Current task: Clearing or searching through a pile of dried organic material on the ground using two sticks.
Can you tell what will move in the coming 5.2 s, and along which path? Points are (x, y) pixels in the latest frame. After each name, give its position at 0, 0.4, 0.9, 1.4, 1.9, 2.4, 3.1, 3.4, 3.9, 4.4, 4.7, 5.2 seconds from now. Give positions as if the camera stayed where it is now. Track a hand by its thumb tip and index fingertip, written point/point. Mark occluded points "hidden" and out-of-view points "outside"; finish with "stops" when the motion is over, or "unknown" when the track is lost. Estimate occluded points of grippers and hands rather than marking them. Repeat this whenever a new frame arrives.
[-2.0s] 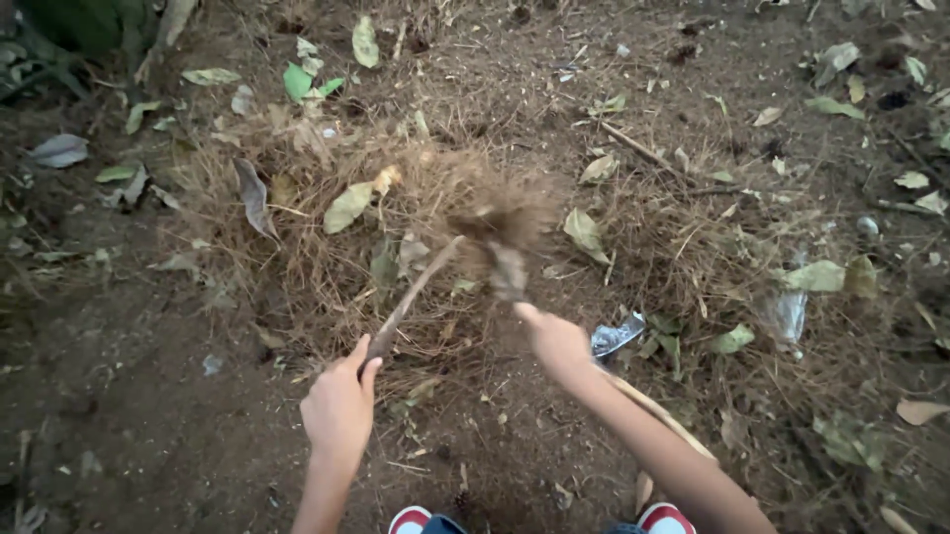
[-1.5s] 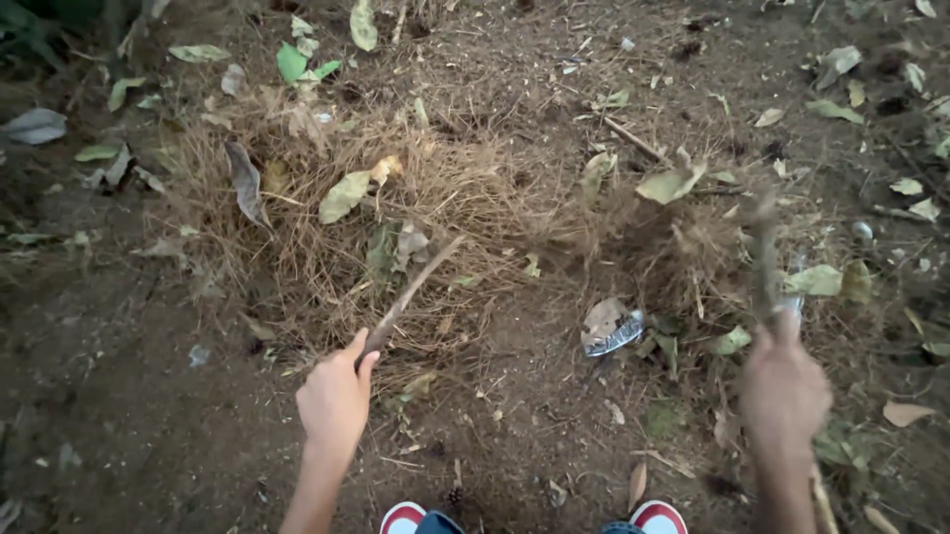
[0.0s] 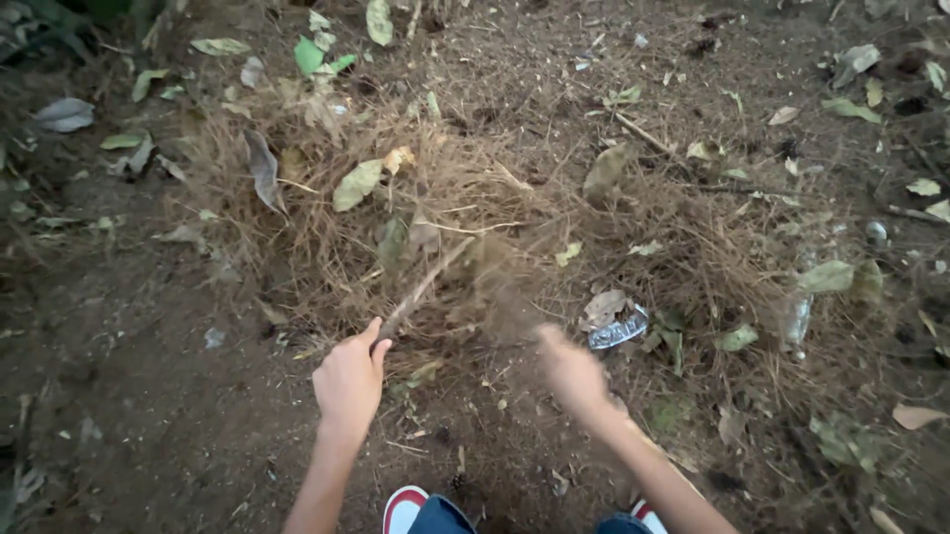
short wooden stick: (420, 291) (411, 288) (419, 277) (422, 279) (422, 274) (384, 266) (390, 271) (382, 279) (385, 277) (394, 272) (390, 270) (394, 280)
long wooden stick: (594, 389) (762, 388) (543, 376) (692, 370) (588, 347) (710, 332) (752, 325) (677, 313) (659, 331) (638, 339) (618, 347) (644, 351)
large pile of dried pine needles: (356, 230) (355, 196) (368, 210) (368, 209) (386, 222) (361, 210) (361, 210) (361, 210) (357, 217) (341, 218) (355, 212) (358, 220)
smaller heap of pine needles and leaves: (690, 260) (705, 243) (732, 251) (732, 251) (732, 251) (732, 251) (714, 207) (688, 234) stops
green lobed leaf: (392, 245) (392, 245) (392, 245) (392, 245) (436, 235) (431, 227) (431, 227) (431, 227) (498, 223) (499, 241) (558, 236) (682, 292)
pale yellow oval leaf: (356, 184) (356, 184) (356, 184) (356, 184) (387, 183) (382, 188) (382, 188) (382, 188) (382, 188) (382, 188) (536, 202) (568, 230)
crumpled orange leaf: (398, 157) (398, 157) (398, 157) (398, 157) (423, 152) (406, 152) stops
left hand: (386, 341)/(376, 320) (380, 336)/(369, 317) (382, 334)/(371, 312) (391, 330)/(383, 310) (389, 333)/(381, 309) (358, 328)/(350, 309) (368, 323)/(361, 315) (361, 328)/(351, 317) (357, 325)/(346, 308) (365, 315)/(348, 299) (361, 314)/(349, 302) (366, 324)/(343, 305)
right hand: (558, 344)/(558, 356) (730, 361)/(741, 350) (515, 363)/(505, 351) (673, 363)/(669, 354) (546, 307)/(542, 313) (672, 298)/(670, 289) (729, 301)/(743, 293) (637, 273)/(631, 252) (619, 294)/(624, 278) (588, 299)/(580, 283) (570, 307)/(565, 288) (600, 319)/(591, 297)

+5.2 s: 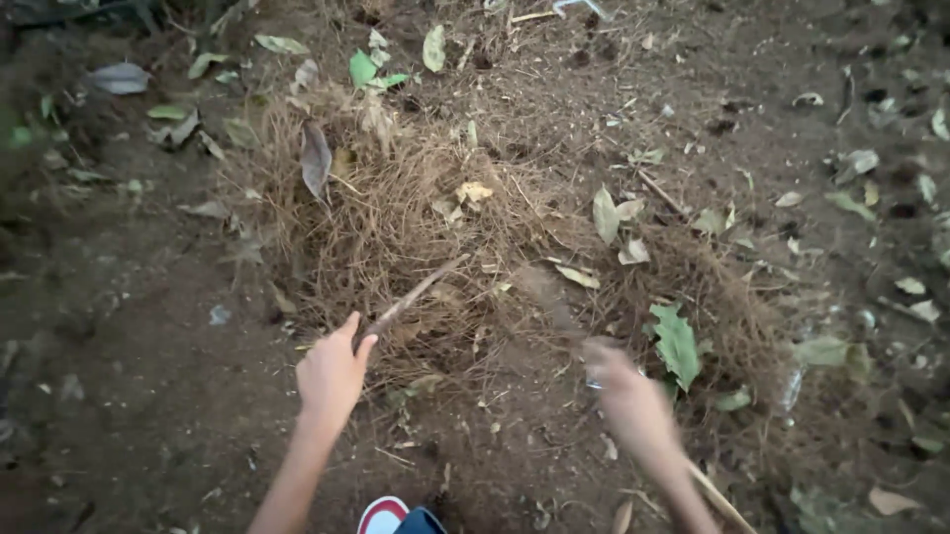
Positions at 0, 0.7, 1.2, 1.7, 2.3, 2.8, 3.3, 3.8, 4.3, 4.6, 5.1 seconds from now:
short wooden stick: (407, 300) (407, 310) (407, 297) (413, 312) (418, 317) (429, 324) (420, 316) (430, 324) (440, 322) (438, 326) (444, 331)
long wooden stick: (638, 408) (724, 428) (602, 363) (809, 456) (665, 346) (739, 346) (696, 354) (715, 417) (844, 450) (702, 514) (852, 484)
large pile of dried pine needles: (383, 237) (383, 237) (399, 239) (392, 238) (403, 244) (395, 242) (393, 233) (406, 229) stops
smaller heap of pine needles and leaves: (698, 304) (701, 313) (725, 312) (725, 312) (725, 312) (725, 312) (725, 312) (725, 312) (705, 314) (706, 322) (706, 302)
green lobed leaf: (675, 344) (675, 344) (675, 344) (675, 344) (675, 344) (675, 344) (675, 344) (675, 344) (675, 344) (675, 344) (744, 373)
crumpled orange leaf: (473, 191) (473, 191) (503, 198) (513, 294) (530, 305) (534, 315) (534, 315) (534, 315) (661, 294) (667, 295) (679, 296)
left hand: (373, 337)/(354, 316) (370, 347)/(356, 332) (366, 340)/(350, 335) (381, 348)/(366, 339) (381, 355)/(366, 342) (390, 361)/(376, 346) (382, 355)/(369, 343) (393, 357)/(380, 341) (399, 357)/(382, 344) (406, 358)/(388, 345) (408, 364)/(394, 348)
right hand: (600, 370)/(593, 348) (686, 382)/(686, 376) (542, 317)/(542, 304) (716, 394)/(722, 403) (593, 299)/(587, 291) (641, 263)/(634, 256) (632, 310)/(633, 314) (635, 345)/(632, 325) (780, 378)/(779, 353) (637, 455)/(615, 417) (793, 395)/(788, 378)

